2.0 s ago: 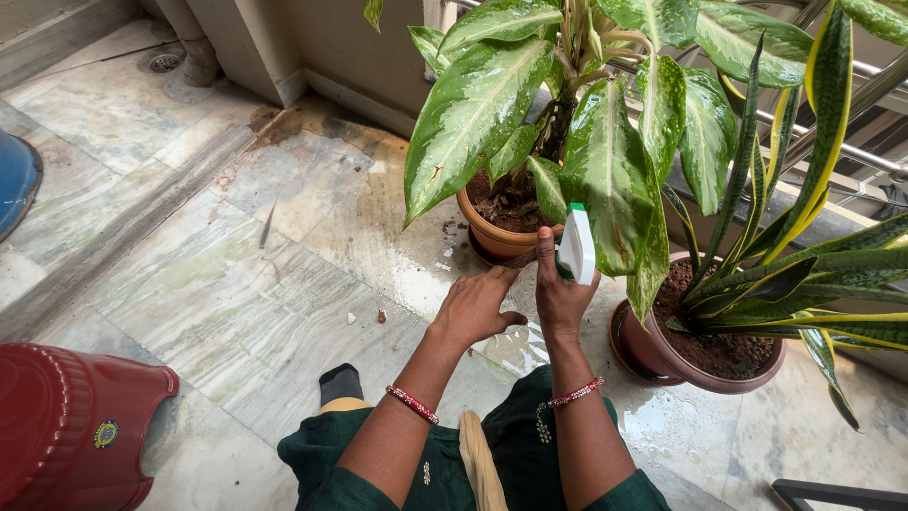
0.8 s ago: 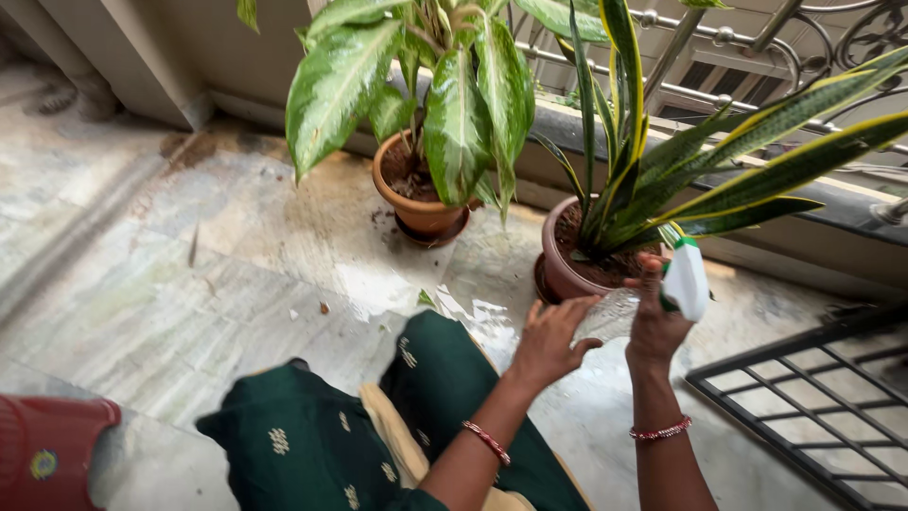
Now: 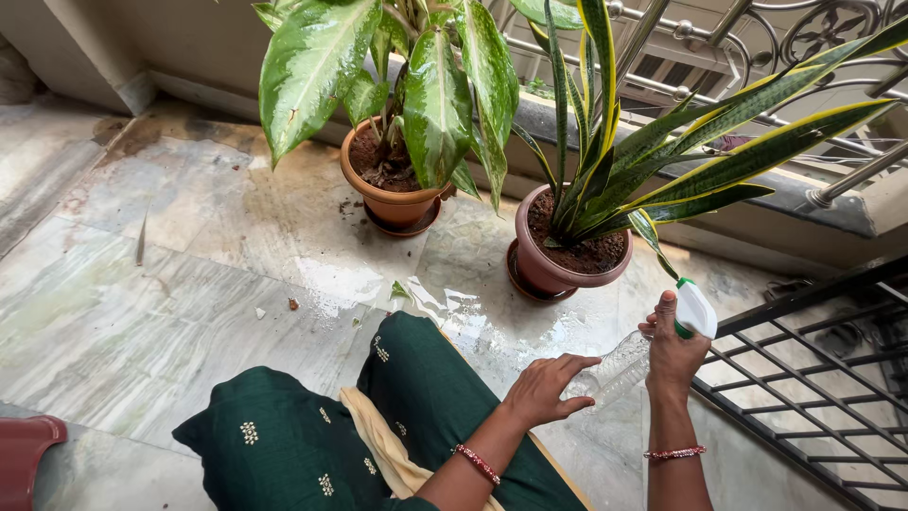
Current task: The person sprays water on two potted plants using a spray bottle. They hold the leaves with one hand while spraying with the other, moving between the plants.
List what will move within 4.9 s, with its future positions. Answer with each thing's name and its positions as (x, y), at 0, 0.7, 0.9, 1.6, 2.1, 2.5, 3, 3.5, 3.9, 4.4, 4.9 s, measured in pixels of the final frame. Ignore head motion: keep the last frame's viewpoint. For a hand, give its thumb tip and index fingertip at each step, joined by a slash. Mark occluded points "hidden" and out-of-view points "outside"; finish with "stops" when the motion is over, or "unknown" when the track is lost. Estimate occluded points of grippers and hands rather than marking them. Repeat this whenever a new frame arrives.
clear spray bottle with white and green trigger head: (638, 355) (636, 342) (634, 340) (624, 322) (597, 280) (586, 246) (576, 232) (590, 233) (606, 216) (628, 236) (639, 245)
left hand: (592, 406)/(597, 360) (591, 410)/(585, 351) (591, 406)/(582, 356) (578, 376)/(571, 334) (573, 345)/(546, 301) (564, 326)/(543, 290) (568, 325)/(544, 285) (584, 298)/(553, 248) (616, 262)/(578, 201) (632, 286)/(607, 217) (638, 294)/(620, 222)
right hand: (665, 294)/(666, 297) (655, 282)/(665, 282) (651, 282)/(661, 282) (639, 269)/(650, 266) (615, 218)/(628, 216) (594, 178)/(596, 201) (582, 162)/(587, 183) (596, 163)/(599, 181) (599, 166)/(600, 184) (625, 182)/(630, 192) (639, 191)/(647, 187)

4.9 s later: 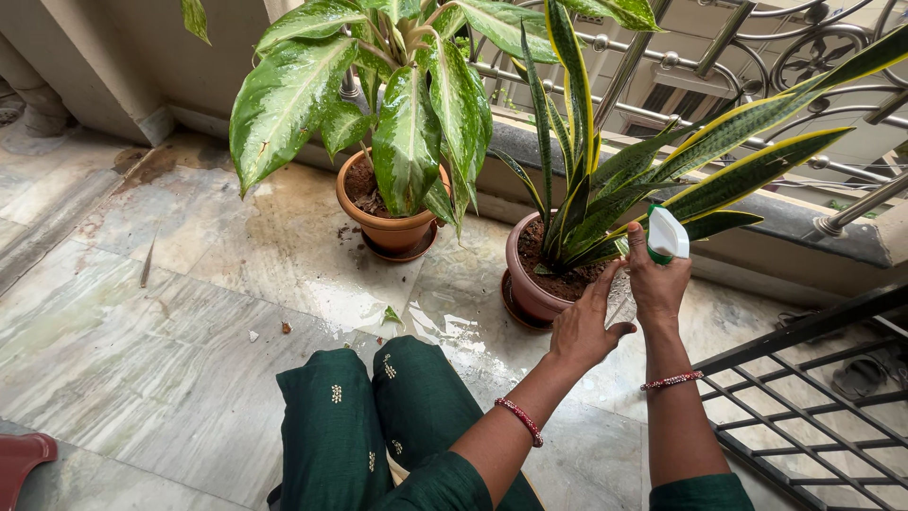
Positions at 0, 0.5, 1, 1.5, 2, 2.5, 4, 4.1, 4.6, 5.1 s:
clear spray bottle with white and green trigger head: (634, 281) (642, 290) (652, 301) (652, 303) (655, 321) (659, 337) (419, 178) (415, 185) (411, 212) (410, 227)
left hand: (634, 331)/(614, 257) (644, 343)/(621, 267) (638, 350)/(631, 276) (630, 348)/(634, 276) (631, 363)/(640, 293) (627, 373)/(651, 311) (433, 221)/(394, 153) (421, 227)/(386, 159) (403, 242)/(385, 180) (413, 253)/(395, 201)
right hand: (632, 226)/(642, 221) (641, 237)/(653, 230) (661, 245)/(672, 244) (665, 251)/(672, 255) (671, 272)/(674, 283) (689, 291)/(684, 303) (403, 164)/(416, 129) (397, 169)/(411, 136) (397, 189)/(412, 171) (392, 205)/(408, 182)

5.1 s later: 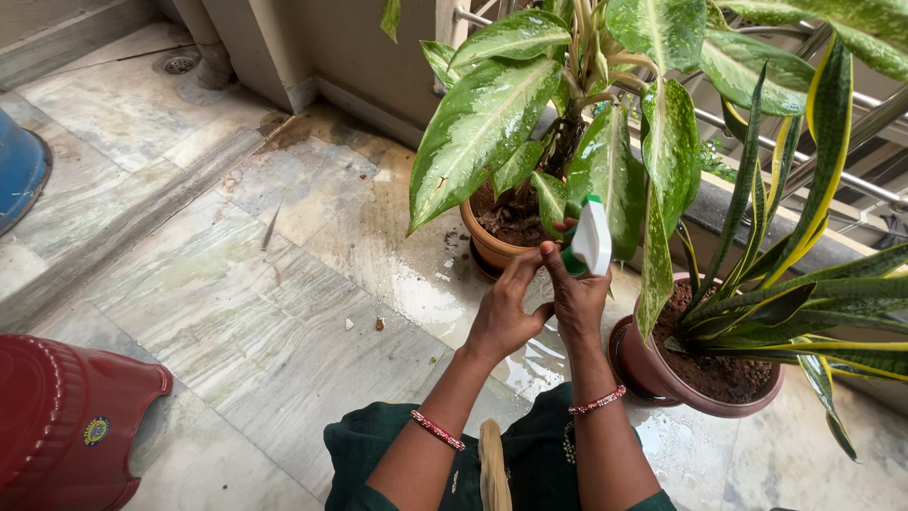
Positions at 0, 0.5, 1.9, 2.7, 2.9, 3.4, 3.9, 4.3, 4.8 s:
right hand: (548, 250)/(567, 223) (551, 253)/(567, 222) (578, 250)/(594, 236) (571, 252)/(590, 233) (567, 252)/(584, 236) (562, 254)/(582, 235) (557, 255)/(576, 238) stops

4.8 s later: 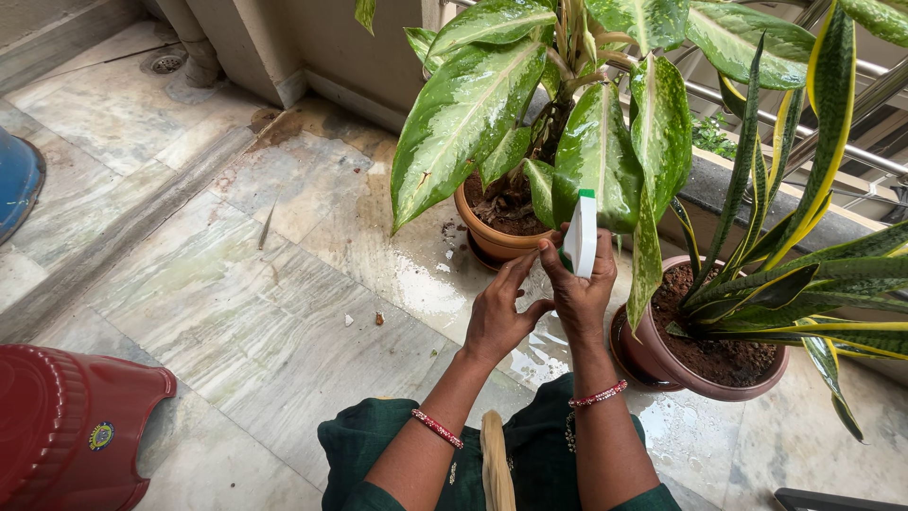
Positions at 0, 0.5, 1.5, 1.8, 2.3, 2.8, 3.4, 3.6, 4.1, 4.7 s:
clear spray bottle with white and green trigger head: (556, 273) (559, 273) (581, 276) (614, 239) (574, 251) (576, 245) (568, 252) (566, 255) (565, 256) (573, 256)
left hand: (557, 305)/(539, 247) (557, 307)/(541, 249) (538, 213)/(574, 210) (514, 215)/(514, 198) (512, 226)/(513, 203) (514, 232)/(518, 208) (510, 234)/(503, 189) stops
right hand: (544, 246)/(565, 231) (546, 246)/(570, 229) (570, 242)/(589, 218) (617, 193)/(615, 179) (590, 187)/(589, 184) (587, 192)/(588, 188) (572, 200)/(571, 202) (566, 206)/(568, 201) (564, 205)/(569, 200) (575, 203)/(580, 202)

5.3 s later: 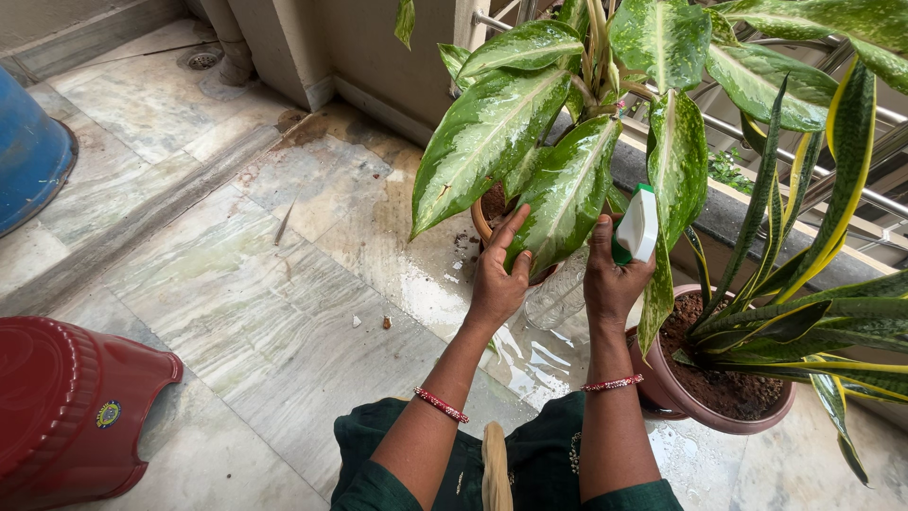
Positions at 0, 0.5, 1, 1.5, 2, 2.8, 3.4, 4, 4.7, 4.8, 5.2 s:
left hand: (528, 255)/(526, 204) (526, 256)/(525, 205) (526, 255)/(526, 205) (526, 255)/(526, 205) (527, 256)/(525, 206) (527, 255)/(525, 205) (509, 247)/(498, 203) (506, 246)/(494, 202) (506, 246)/(495, 201) (508, 246)/(499, 201) (510, 249)/(501, 206)

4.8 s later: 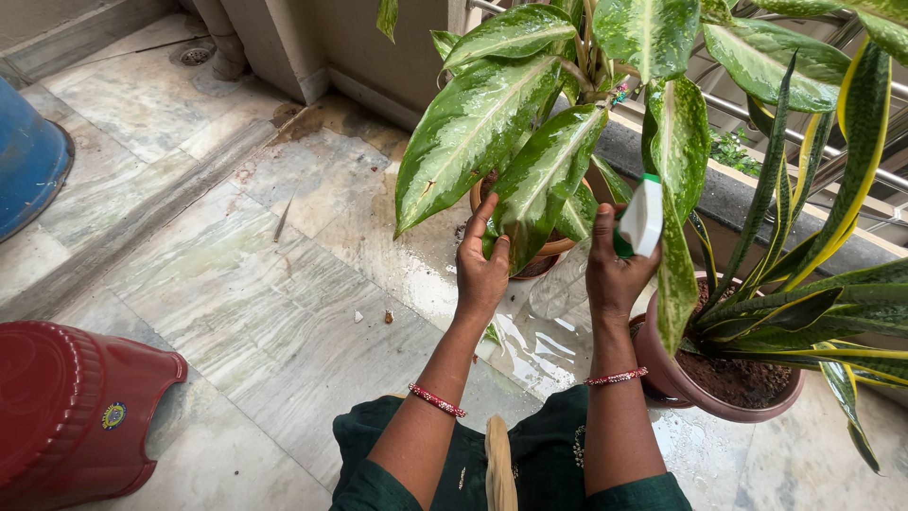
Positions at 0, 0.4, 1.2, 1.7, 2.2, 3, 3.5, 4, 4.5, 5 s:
clear spray bottle with white and green trigger head: (593, 263) (594, 263) (590, 260) (587, 260) (587, 260) (587, 261) (592, 261) (703, 283) (650, 284) (596, 282)
left hand: (506, 236)/(495, 191) (508, 240)/(498, 196) (508, 239)/(499, 195) (508, 239)/(500, 194) (510, 237)/(501, 194) (512, 240)/(503, 195) (512, 241)/(503, 195) (519, 245)/(535, 218) (546, 249)/(554, 227) (572, 248)/(554, 239)
right hand: (605, 212)/(614, 213) (605, 212)/(613, 212) (597, 208)/(603, 211) (589, 209)/(605, 205) (590, 209)/(604, 209) (595, 208)/(604, 210) (607, 207)/(608, 212) (726, 217)/(734, 211) (657, 230)/(653, 231) (597, 234)/(605, 213)

